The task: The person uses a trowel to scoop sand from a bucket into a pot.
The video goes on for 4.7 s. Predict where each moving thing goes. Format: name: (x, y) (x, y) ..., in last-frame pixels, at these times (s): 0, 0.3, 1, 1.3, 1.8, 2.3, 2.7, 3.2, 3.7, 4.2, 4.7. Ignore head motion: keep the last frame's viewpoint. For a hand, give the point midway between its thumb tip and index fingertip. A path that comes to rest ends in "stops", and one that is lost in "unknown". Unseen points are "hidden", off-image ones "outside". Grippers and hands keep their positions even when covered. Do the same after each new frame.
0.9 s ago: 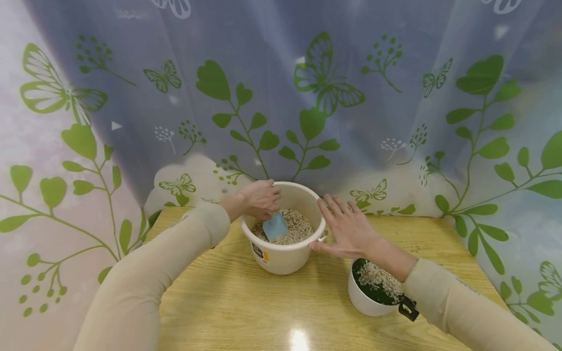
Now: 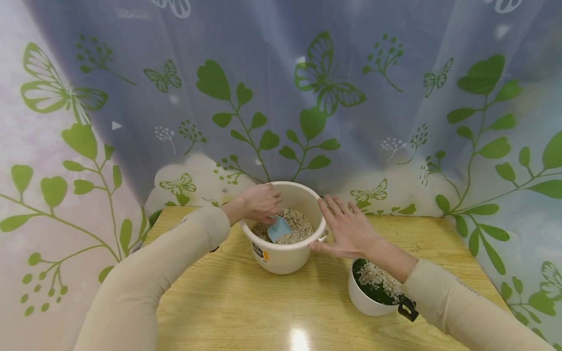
light blue plastic trowel: (278, 227) (278, 228) (280, 229) (283, 229) (288, 227) (289, 221) (288, 218) (287, 216) stops

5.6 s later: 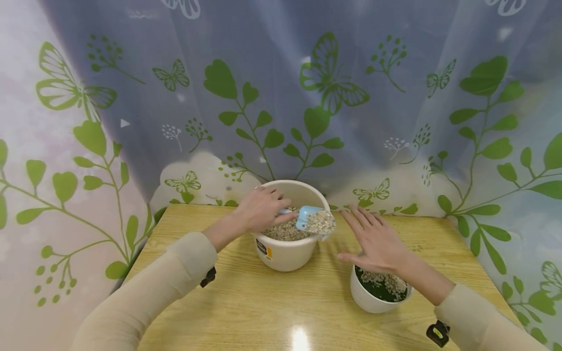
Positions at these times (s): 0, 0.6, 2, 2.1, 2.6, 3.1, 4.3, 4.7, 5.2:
light blue plastic trowel: (309, 218) (324, 230) (363, 255) (365, 258) (368, 263) (367, 264) (364, 266) (364, 265) (359, 262)
left hand: (293, 209) (307, 217) (339, 239) (341, 242) (346, 247) (347, 246) (344, 248) (344, 247) (338, 243)
right hand: (337, 228) (359, 242) (378, 266) (378, 267) (383, 270) stops

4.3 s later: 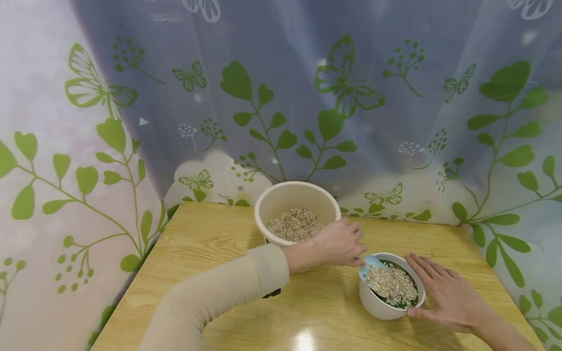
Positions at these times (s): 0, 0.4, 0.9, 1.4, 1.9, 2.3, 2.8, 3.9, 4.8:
light blue plastic trowel: (374, 271) (374, 270) (369, 267) (366, 264) (364, 260) (361, 256) (358, 253) (358, 251) (337, 234)
left hand: (354, 252) (354, 251) (348, 247) (344, 246) (343, 242) (343, 238) (341, 235) (339, 233) (318, 217)
right hand: (397, 275) (396, 276) (397, 276) (397, 275) (397, 275) (398, 275) (398, 275) (398, 275) (389, 267)

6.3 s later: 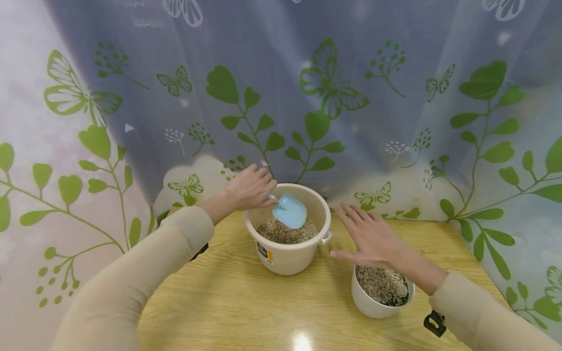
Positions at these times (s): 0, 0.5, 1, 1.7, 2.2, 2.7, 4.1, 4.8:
light blue plastic trowel: (287, 209) (287, 207) (287, 207) (284, 211) (285, 212) (289, 218) (295, 226) (297, 229)
left hand: (272, 193) (275, 191) (277, 192) (279, 197) (281, 199) (284, 204) (286, 214) (288, 217)
right hand: (331, 226) (323, 217) stops

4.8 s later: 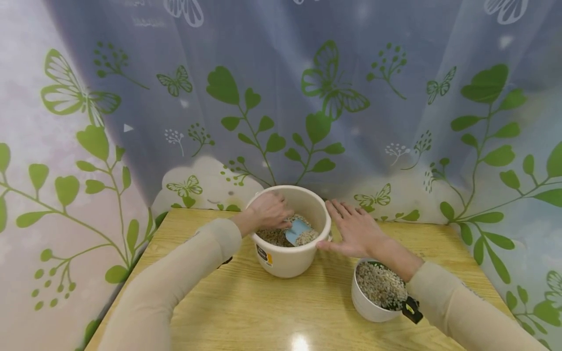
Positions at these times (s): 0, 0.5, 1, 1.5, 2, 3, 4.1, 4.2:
light blue plastic trowel: (297, 231) (297, 231) (297, 231) (297, 231) (296, 229) (291, 222) (290, 218) (291, 217)
left hand: (288, 218) (288, 219) (288, 219) (289, 219) (289, 217) (281, 211) (276, 208) (276, 208)

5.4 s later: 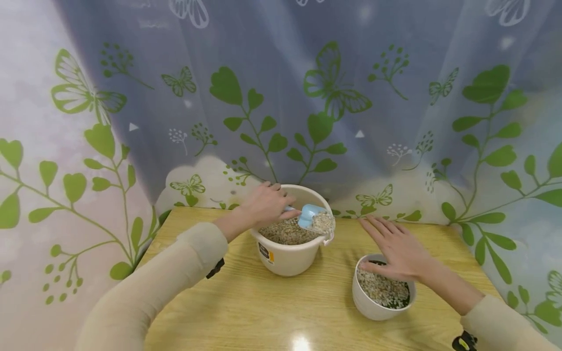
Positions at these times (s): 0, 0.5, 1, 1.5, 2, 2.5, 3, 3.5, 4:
light blue plastic trowel: (312, 217) (327, 226) (342, 238) (352, 245) (359, 246) (364, 251) (366, 254) stops
left hand: (296, 206) (311, 213) (326, 222) (335, 228) (341, 230) (345, 234) (346, 237) stops
right hand: (356, 237) (371, 253) (379, 269) (385, 274) stops

